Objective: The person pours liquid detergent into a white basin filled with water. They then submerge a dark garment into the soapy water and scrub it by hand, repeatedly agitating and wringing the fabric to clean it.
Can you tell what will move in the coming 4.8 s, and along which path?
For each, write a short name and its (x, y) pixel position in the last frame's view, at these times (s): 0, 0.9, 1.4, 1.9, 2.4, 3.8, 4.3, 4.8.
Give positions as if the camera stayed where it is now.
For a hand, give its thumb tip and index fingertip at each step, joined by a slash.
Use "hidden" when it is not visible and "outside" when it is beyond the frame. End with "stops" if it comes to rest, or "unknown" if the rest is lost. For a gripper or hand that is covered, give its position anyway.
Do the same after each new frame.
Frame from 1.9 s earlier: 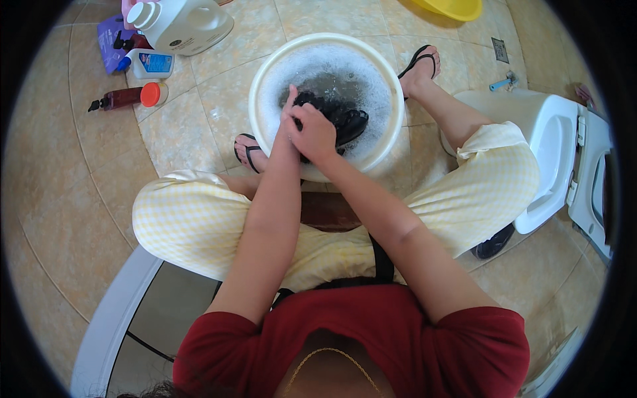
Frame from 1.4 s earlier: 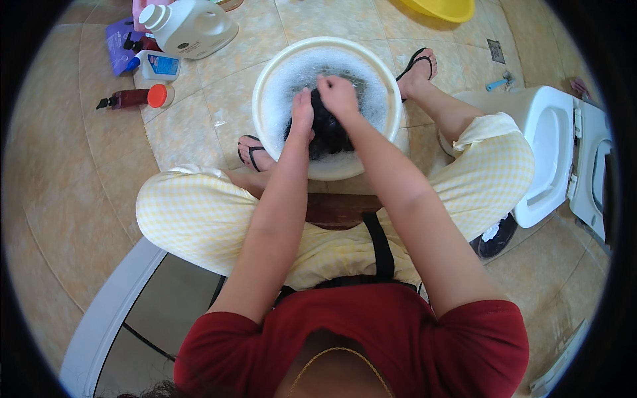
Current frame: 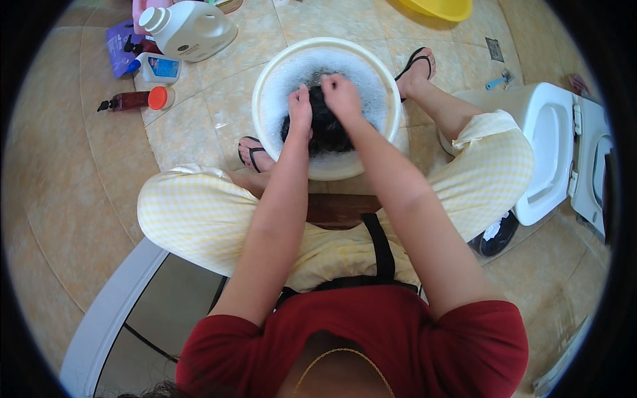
black garment with white print: (322, 125) (330, 120) (330, 118) (333, 109) (357, 101) (331, 114) (330, 119) (331, 106)
left hand: (303, 85)/(307, 88) (292, 91)/(313, 91) (319, 92)/(315, 95) (301, 85)/(304, 88) (315, 82)/(327, 99) (300, 95)/(320, 98) (312, 94)/(314, 99) (322, 93)/(315, 79)
right hand: (322, 79)/(327, 83) (293, 118)/(299, 114) (341, 81)/(345, 84) (355, 72)/(357, 75) (401, 29)/(388, 42) (302, 116)/(308, 110) (342, 80)/(345, 81) (336, 78)/(340, 64)

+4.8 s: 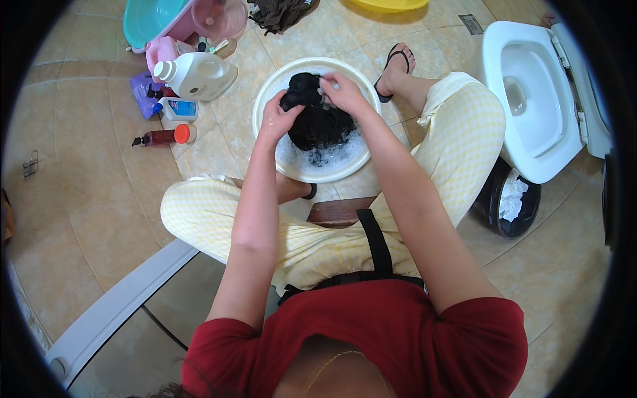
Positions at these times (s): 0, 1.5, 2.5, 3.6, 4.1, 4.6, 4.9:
black garment with white print: (317, 116) (295, 117) (280, 127) (310, 89) (325, 116) (336, 128) (352, 146)
left hand: (303, 106)/(296, 96) (244, 99)/(244, 87) (247, 100)/(255, 89) (307, 121)/(308, 93) (316, 116)/(314, 120) (314, 110)/(302, 116) (318, 120)/(311, 126)
right hand: (316, 91)/(320, 79) (330, 138)/(338, 109) (312, 152)/(316, 128) (315, 51)/(298, 31) (336, 73)/(346, 71) (329, 104)/(328, 80) (338, 122)/(339, 105)

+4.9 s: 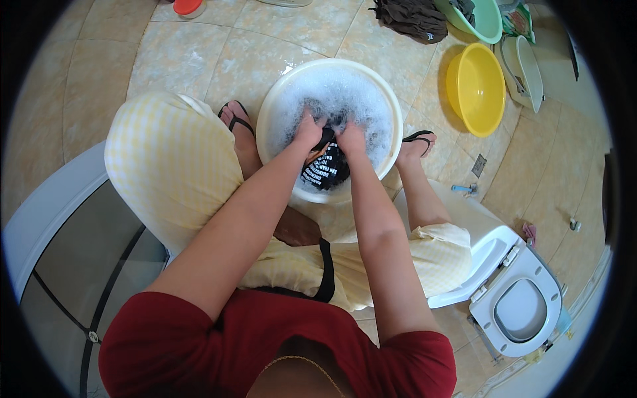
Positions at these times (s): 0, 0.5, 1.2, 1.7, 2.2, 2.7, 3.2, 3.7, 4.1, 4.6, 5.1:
black garment with white print: (326, 159) (334, 149) (343, 144) (326, 159) (338, 136) (332, 151) (326, 149) (326, 153) (333, 150) (330, 139) (314, 153)
left hand: (327, 117)/(310, 110) (318, 100)/(329, 114) (337, 103)/(326, 93) (326, 115)/(322, 110) (327, 93)/(340, 109) (339, 108)/(342, 113) (330, 112)/(328, 99) (323, 96)/(338, 115) (330, 100)/(342, 114) (327, 104)/(322, 90) (322, 104)/(322, 106)
right hand: (334, 130)/(347, 117) (299, 132)/(308, 130) (364, 114)/(374, 112) (337, 130)/(346, 118) (307, 126)/(313, 131) (351, 104)/(353, 109) (334, 122)/(350, 110) (323, 121)/(325, 121) (327, 117)/(328, 121) (347, 118)/(365, 109) (328, 124)/(338, 120)

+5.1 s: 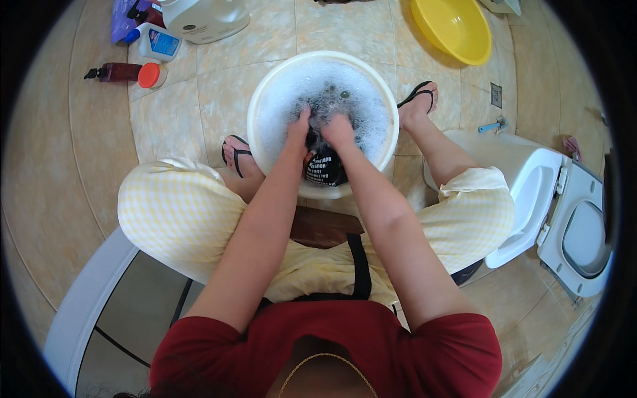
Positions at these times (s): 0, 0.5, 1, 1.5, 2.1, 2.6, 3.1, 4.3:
black garment with white print: (322, 154) (325, 135) (322, 140) (317, 154) (322, 140) (322, 141) (318, 153) (317, 133)
left hand: (307, 106)/(310, 107) (294, 99)/(316, 102) (300, 102)/(302, 104) (293, 114)/(288, 107) (300, 96)/(316, 105) (299, 96)/(297, 100) (306, 117)/(297, 104) (309, 95)/(299, 93)
right hand: (322, 121)/(331, 114) (291, 135)/(299, 136) (331, 94)/(333, 99) (322, 125)/(329, 111) (291, 133)/(299, 135) (330, 94)/(331, 99) (322, 124)/(328, 110) (333, 106)/(336, 112)

